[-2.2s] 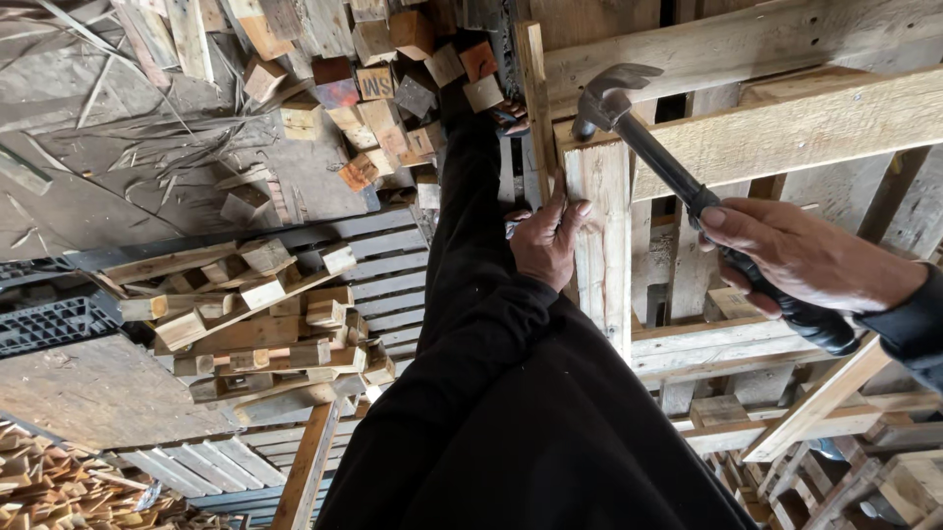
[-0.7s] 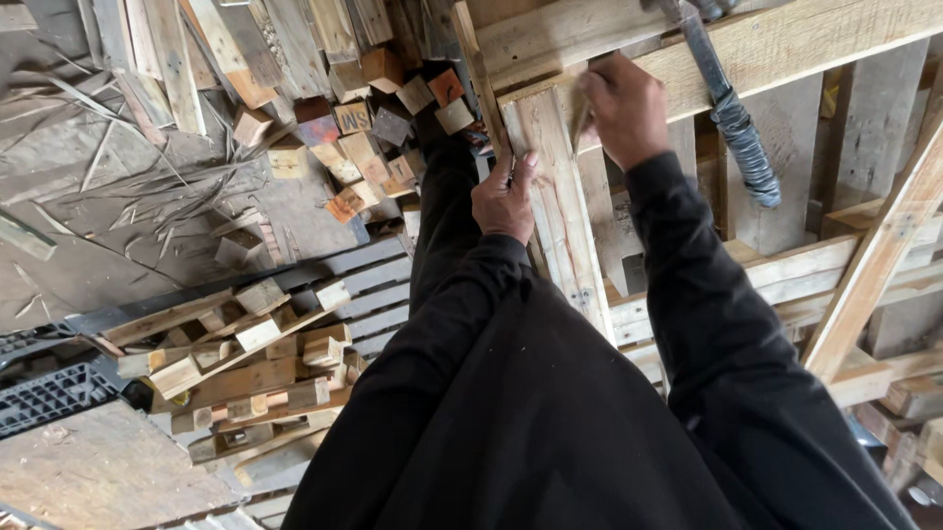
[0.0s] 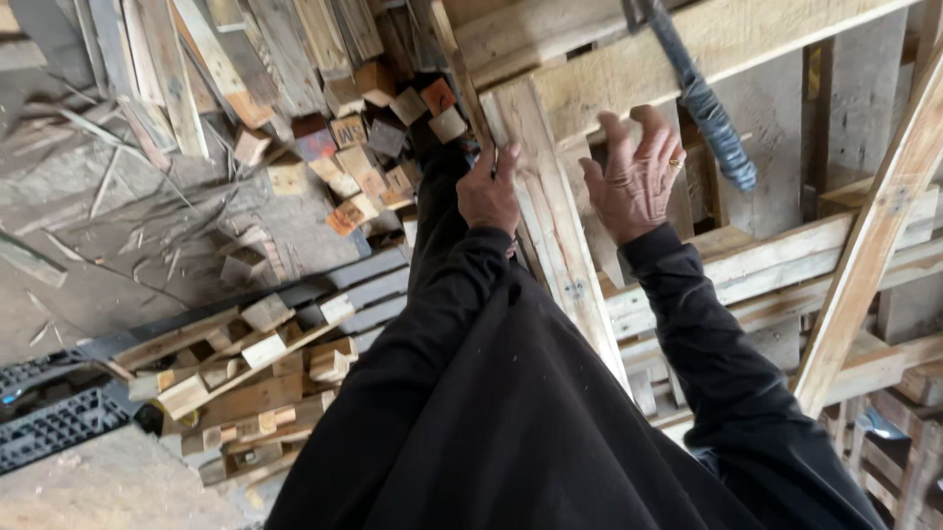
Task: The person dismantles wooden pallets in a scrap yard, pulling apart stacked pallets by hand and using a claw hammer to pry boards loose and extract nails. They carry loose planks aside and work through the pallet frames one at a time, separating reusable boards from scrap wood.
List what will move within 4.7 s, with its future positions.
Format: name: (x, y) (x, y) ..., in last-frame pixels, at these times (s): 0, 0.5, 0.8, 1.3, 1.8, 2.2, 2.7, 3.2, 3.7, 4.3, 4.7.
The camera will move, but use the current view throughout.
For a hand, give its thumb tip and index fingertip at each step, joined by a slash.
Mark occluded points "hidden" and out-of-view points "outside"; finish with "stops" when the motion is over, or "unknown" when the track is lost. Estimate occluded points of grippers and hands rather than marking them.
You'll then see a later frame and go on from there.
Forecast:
claw hammer: (690, 81) (690, 81) (690, 81) (690, 81) (699, 65) (591, 238) (576, 231) (571, 233) (569, 238) (585, 230) (584, 186)
bunch of nails: (494, 162) (496, 165) (462, 157) (480, 159) (486, 136) (490, 155) (495, 172) (497, 165) (483, 105) (492, 105) (497, 106)
left hand: (514, 148)/(491, 132) (516, 151)/(492, 136) (484, 148)/(476, 136) (466, 128)/(482, 120) (489, 119)/(503, 114) (475, 120)/(495, 118) (479, 138)/(495, 133) (490, 146)/(501, 142) (509, 89)/(505, 82) (525, 94)/(518, 82) (530, 94)/(527, 82)
right hand: (585, 162)/(607, 131) (760, 211)/(733, 227) (683, 188)/(660, 172) (628, 104)/(658, 73) (687, 95)/(713, 78) (572, 287)/(575, 276) (563, 279)/(570, 275) (559, 274)/(574, 275) (558, 278)/(573, 281) (574, 277)/(584, 270) (587, 238)/(592, 237)

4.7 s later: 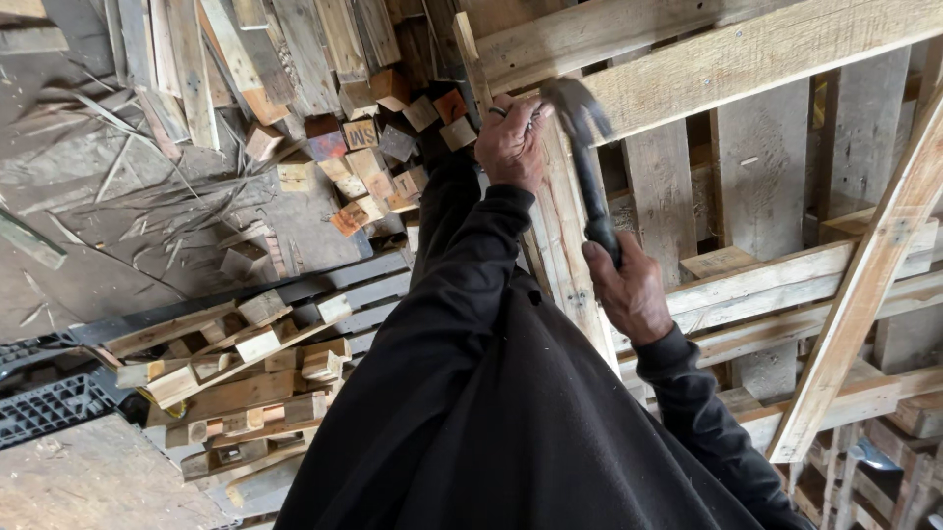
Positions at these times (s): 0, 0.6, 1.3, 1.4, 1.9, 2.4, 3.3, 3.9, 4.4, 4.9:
claw hammer: (594, 199) (622, 199) (623, 239) (637, 228) (622, 254) (612, 237) (611, 129) (584, 174) (594, 199) (596, 226)
bunch of nails: (513, 118) (509, 119) (505, 189) (508, 186) hidden hidden hidden hidden hidden hidden
left hand: (546, 108)/(544, 96) (537, 116)/(535, 100) (534, 172)/(508, 136) (532, 170)/(501, 131) (531, 170)/(507, 128) (531, 173)/(506, 127) (539, 162)/(520, 137) (549, 181)/(546, 173) (544, 182)/(531, 163) (531, 160)/(513, 153)
right hand: (594, 249)/(599, 248) (614, 249)/(614, 255) (623, 276)/(613, 291) (635, 277)/(623, 292) (649, 287)/(631, 301) (647, 272)/(627, 284) (627, 177)/(642, 198) (627, 222)/(629, 179) (623, 248)/(622, 228) (592, 270)/(606, 274)

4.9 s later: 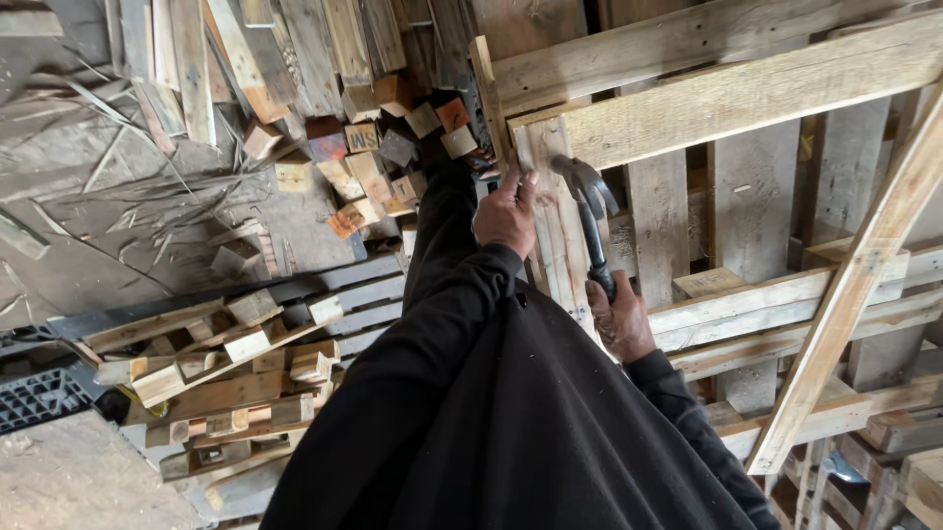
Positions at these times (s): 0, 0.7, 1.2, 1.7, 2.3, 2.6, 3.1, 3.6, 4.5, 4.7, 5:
claw hammer: (594, 243) (644, 138) (634, 125) (616, 168) (659, 232) (669, 228) (624, 205) (616, 202) (575, 225) (579, 321) (577, 404)
left hand: (534, 176)/(516, 168) (488, 123)/(494, 139) (485, 132)/(493, 152) (486, 131)/(493, 149) (487, 120)/(499, 137) (487, 115)/(497, 130) (488, 121)/(488, 131) (486, 121)/(488, 124) (471, 129)/(468, 129) (459, 118)/(442, 114) (575, 225)/(567, 227)
right hand: (589, 285)/(602, 289) (656, 189)/(653, 211) (654, 174)/(653, 201) (633, 202)/(632, 225) (646, 296)/(636, 288) (643, 271)/(627, 268) (636, 226)/(619, 234) (648, 233)/(645, 205) (583, 278)/(588, 271) (583, 370)/(590, 358) (570, 439)/(581, 442)

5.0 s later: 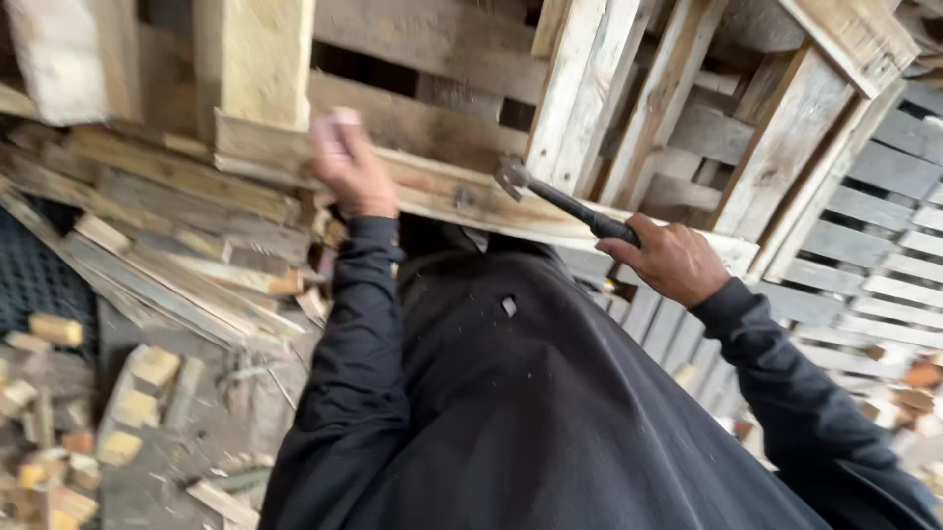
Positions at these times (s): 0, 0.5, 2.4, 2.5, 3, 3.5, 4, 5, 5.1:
claw hammer: (582, 213) (545, 169) (509, 329) (514, 341) (684, 320) (704, 314) (637, 291) stops
left hand: (339, 116)/(347, 122) (485, 136)/(484, 142) unknown
right hand: (605, 248)/(632, 236) (559, 219)/(583, 215) (507, 372)/(517, 371) (509, 374)/(517, 376) (659, 324)/(661, 331) (667, 326)/(663, 328) (627, 300)/(617, 316) (612, 299)/(611, 306) (610, 305)/(608, 312)

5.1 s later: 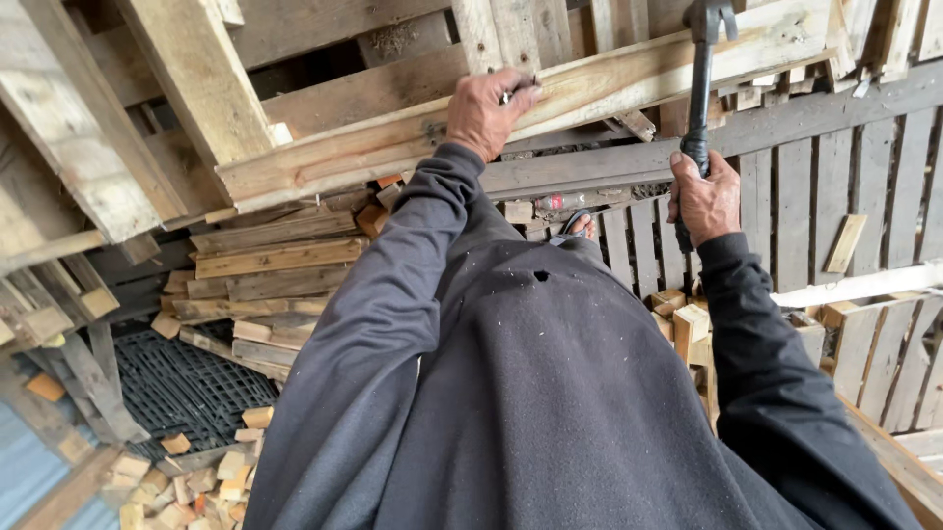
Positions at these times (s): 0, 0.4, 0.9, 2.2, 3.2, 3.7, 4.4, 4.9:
claw hammer: (697, 118) (599, 195) (584, 199) (607, 178) (771, 141) outside (587, 187) (551, 45)
bunch of nails: (511, 93) (507, 111) (474, 84) (488, 97) (424, 60) (416, 54) (448, 81) hidden
left hand: (535, 93)/(531, 90) (528, 104)/(522, 103) (505, 68)/(497, 71) (516, 118)/(515, 109) (428, 43)/(424, 23) (422, 46)/(417, 23) (458, 72)/(462, 59) outside
right hand: (671, 152)/(675, 163) (587, 232)/(589, 236) (584, 244)/(597, 236) (598, 232)/(598, 238) outside outside/(918, 152) (584, 216)/(591, 237) (587, 89)/(609, 44)

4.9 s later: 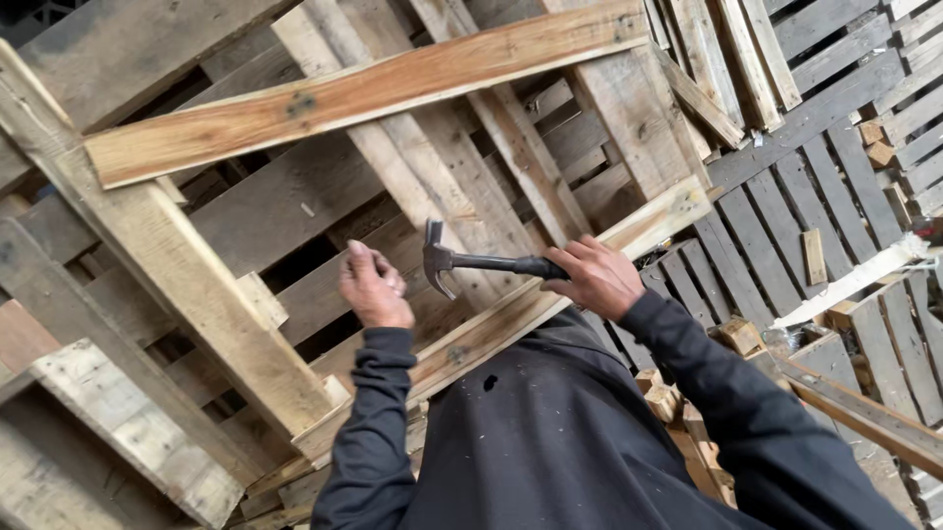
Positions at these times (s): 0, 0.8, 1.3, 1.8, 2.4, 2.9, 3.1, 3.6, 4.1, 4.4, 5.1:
claw hammer: (508, 265) (534, 262) stops
orange-brown plank with nail holes: (376, 88) outside (341, 7) outside (374, 1) (380, 13) (378, 15) (358, 40) (341, 45) (339, 60) (308, 51)
left hand: (354, 244)/(374, 259) (378, 75)/(397, 89) (380, 49)/(395, 72) (396, 29)/(410, 56) outside outside outside outside outside outside outside
right hand: (546, 291)/(549, 256) outside outside outside outside outside outside outside outside outside (543, 155)/(524, 137)

